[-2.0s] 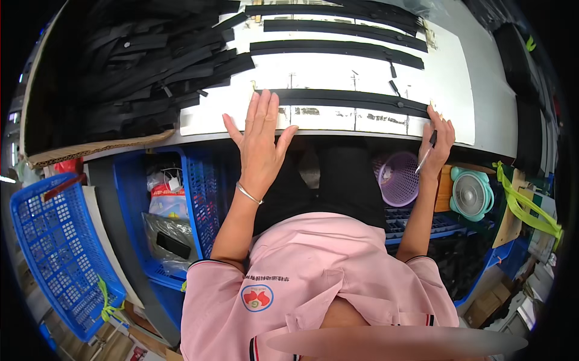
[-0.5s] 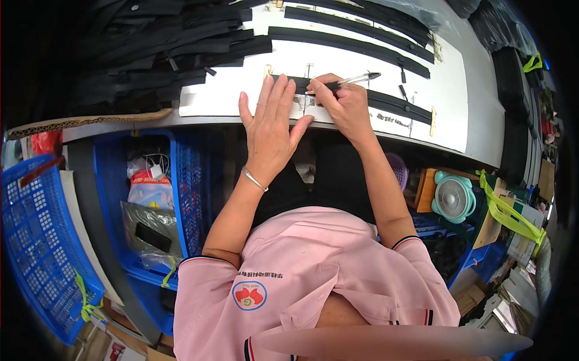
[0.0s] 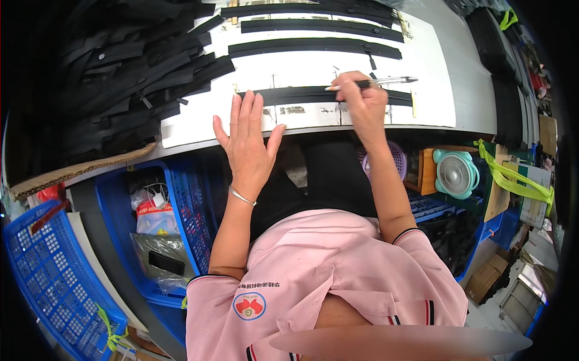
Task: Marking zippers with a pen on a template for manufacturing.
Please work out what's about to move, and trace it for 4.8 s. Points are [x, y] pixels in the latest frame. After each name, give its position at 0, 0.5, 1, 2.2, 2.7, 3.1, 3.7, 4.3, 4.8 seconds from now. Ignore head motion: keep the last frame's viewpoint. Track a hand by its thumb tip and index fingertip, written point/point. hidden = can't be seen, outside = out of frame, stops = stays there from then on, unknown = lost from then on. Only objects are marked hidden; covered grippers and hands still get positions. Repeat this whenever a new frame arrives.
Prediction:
clear pen with black grip: [375, 82] [377, 83] [370, 82] [416, 91] [406, 90] [410, 88] [399, 104] [388, 89] [392, 142]
black zipper: hidden [327, 93] [328, 94] [336, 94] [332, 94] [333, 93] [318, 87] [333, 34] [335, 33]
black zipper: hidden hidden hidden hidden hidden hidden hidden [244, 102] [318, 89]
right hand: [340, 79]/[331, 85] [348, 77]/[343, 85] [343, 85]/[340, 93] [396, 83]/[390, 91] [389, 83]/[385, 89] [390, 88]/[386, 93] [384, 83]/[385, 79] [378, 67]/[386, 59] [380, 117]/[391, 102]

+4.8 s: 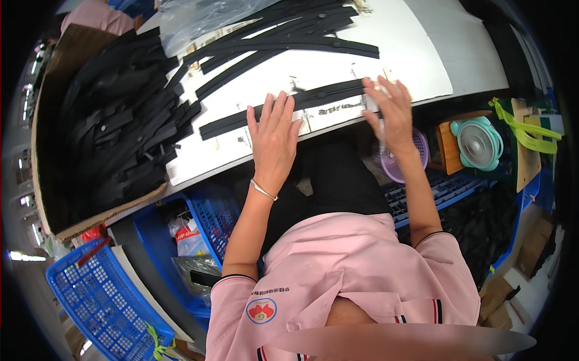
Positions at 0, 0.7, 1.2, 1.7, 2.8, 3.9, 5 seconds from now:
clear pen with black grip: [381, 131] [403, 116] [281, 91] [279, 95] [338, 77] [348, 82] [385, 72]
black zipper: [288, 102] [299, 101] [303, 100] hidden [299, 104] [300, 104] [304, 100]
left hand: [299, 123]/[294, 100] [271, 144]/[244, 121] [274, 142]/[245, 121] unknown
right hand: [363, 108]/[367, 90] [385, 93]/[384, 80] [253, 105]/[252, 102] [252, 108]/[257, 109] [310, 84]/[312, 90] [316, 93]/[315, 99] [359, 73]/[360, 78]

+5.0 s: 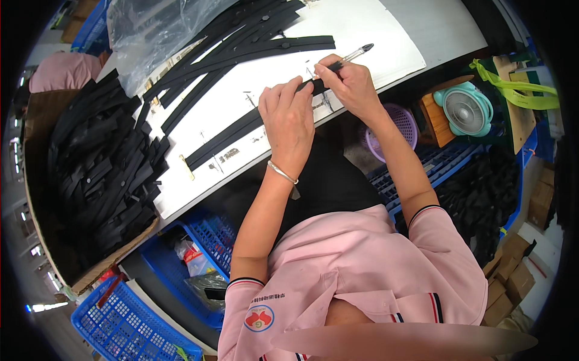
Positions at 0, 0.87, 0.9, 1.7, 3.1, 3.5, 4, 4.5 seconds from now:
clear pen with black grip: [344, 60] [368, 61] [369, 63] [363, 78] [371, 108] [313, 95] [235, 113] [236, 117]
black zipper: [267, 110] [266, 113] [265, 113] [254, 80] [250, 82] stops
black zipper: hidden hidden hidden hidden [262, 114] [257, 118] stops
left hand: [308, 97]/[309, 87] [313, 114]/[305, 92] [314, 119]/[303, 96] [166, 154]/[164, 150] [238, 161]/[213, 148] [237, 160]/[213, 148] [240, 157]/[214, 147] [240, 156]/[216, 147]
right hand: [316, 69]/[319, 73] [336, 71]/[335, 79] [341, 70]/[339, 78] [328, 61]/[322, 50] [359, 85]/[353, 70] [268, 98]/[259, 91] [212, 132]/[224, 133] [217, 136]/[224, 140]

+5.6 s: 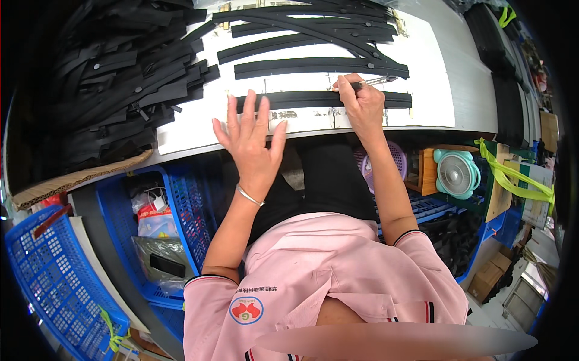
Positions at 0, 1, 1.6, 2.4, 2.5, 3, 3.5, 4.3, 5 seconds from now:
clear pen with black grip: [365, 84] [359, 85] [421, 88] [401, 89] [402, 88] [403, 86] [426, 92] [427, 90] [413, 98]
black zipper: [321, 98] [320, 98] [321, 98] [316, 100] [317, 99] [317, 94] [324, 96] [320, 55] [317, 56]
left hand: [282, 123]/[269, 102] [321, 106]/[321, 101] [319, 106]/[318, 101] [369, 104]/[370, 100] [369, 103]/[370, 99] [370, 100]/[370, 96] [363, 111]/[367, 98] [180, 100]/[177, 86] [348, 86]/[351, 71]
right hand: [339, 79]/[336, 88] [336, 87]/[337, 99] [402, 81]/[392, 89] [383, 86]/[380, 91] [384, 85]/[381, 88] [383, 88]/[380, 94] [404, 84]/[398, 92] [406, 79]/[397, 83] [401, 81]/[396, 70]

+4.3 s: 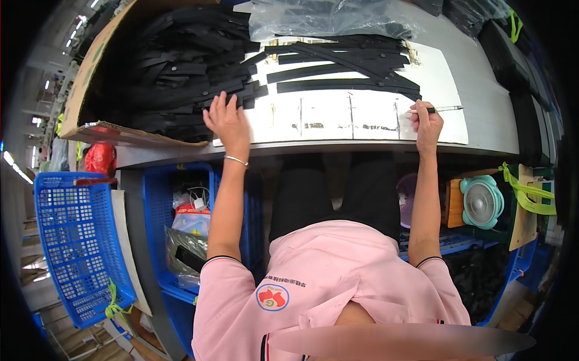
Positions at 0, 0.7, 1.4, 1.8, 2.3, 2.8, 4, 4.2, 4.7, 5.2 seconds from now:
clear pen with black grip: [438, 109] [424, 117] [417, 161] [419, 148] [335, 103] [342, 100] [329, 101] [326, 104] [370, 123] [370, 138]
black zipper: hidden [298, 110] [348, 114] stops
left hand: [237, 109]/[236, 97] [370, 108]/[371, 95] [328, 133]/[322, 112] [306, 139]/[296, 114] [310, 138]/[297, 115] [312, 139]/[300, 116] [308, 138]/[298, 115] stops
right hand: [419, 102]/[412, 106] [413, 102]/[409, 93] [416, 138]/[421, 122] [412, 121]/[414, 108] [311, 105]/[313, 110] [315, 104]/[316, 109] [308, 111]/[312, 116] [308, 113]/[311, 117] [344, 102]/[344, 93] [361, 121]/[361, 113]

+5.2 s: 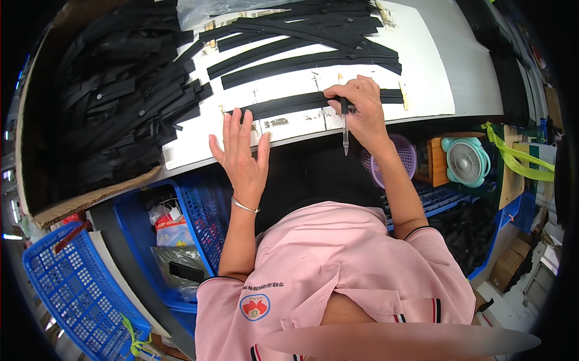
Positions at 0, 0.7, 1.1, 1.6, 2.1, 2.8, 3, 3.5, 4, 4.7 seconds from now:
clear pen with black grip: [345, 123] [367, 97] [353, 86] [354, 89] [395, 94] [402, 88] [399, 87] [400, 88] [424, 99] [417, 97]
black zipper: [312, 100] [313, 99] [313, 100] [313, 100] [315, 99] [311, 103] [310, 104] [309, 102] [312, 82] [308, 66]
right hand: [331, 103]/[330, 95] [331, 91]/[329, 84] [324, 88]/[328, 92] [325, 96]/[326, 98] [362, 91]/[359, 96] [378, 83]/[376, 85] [376, 83]/[374, 85] [376, 90]/[375, 95] [398, 90]/[392, 92] [390, 85]/[386, 86]

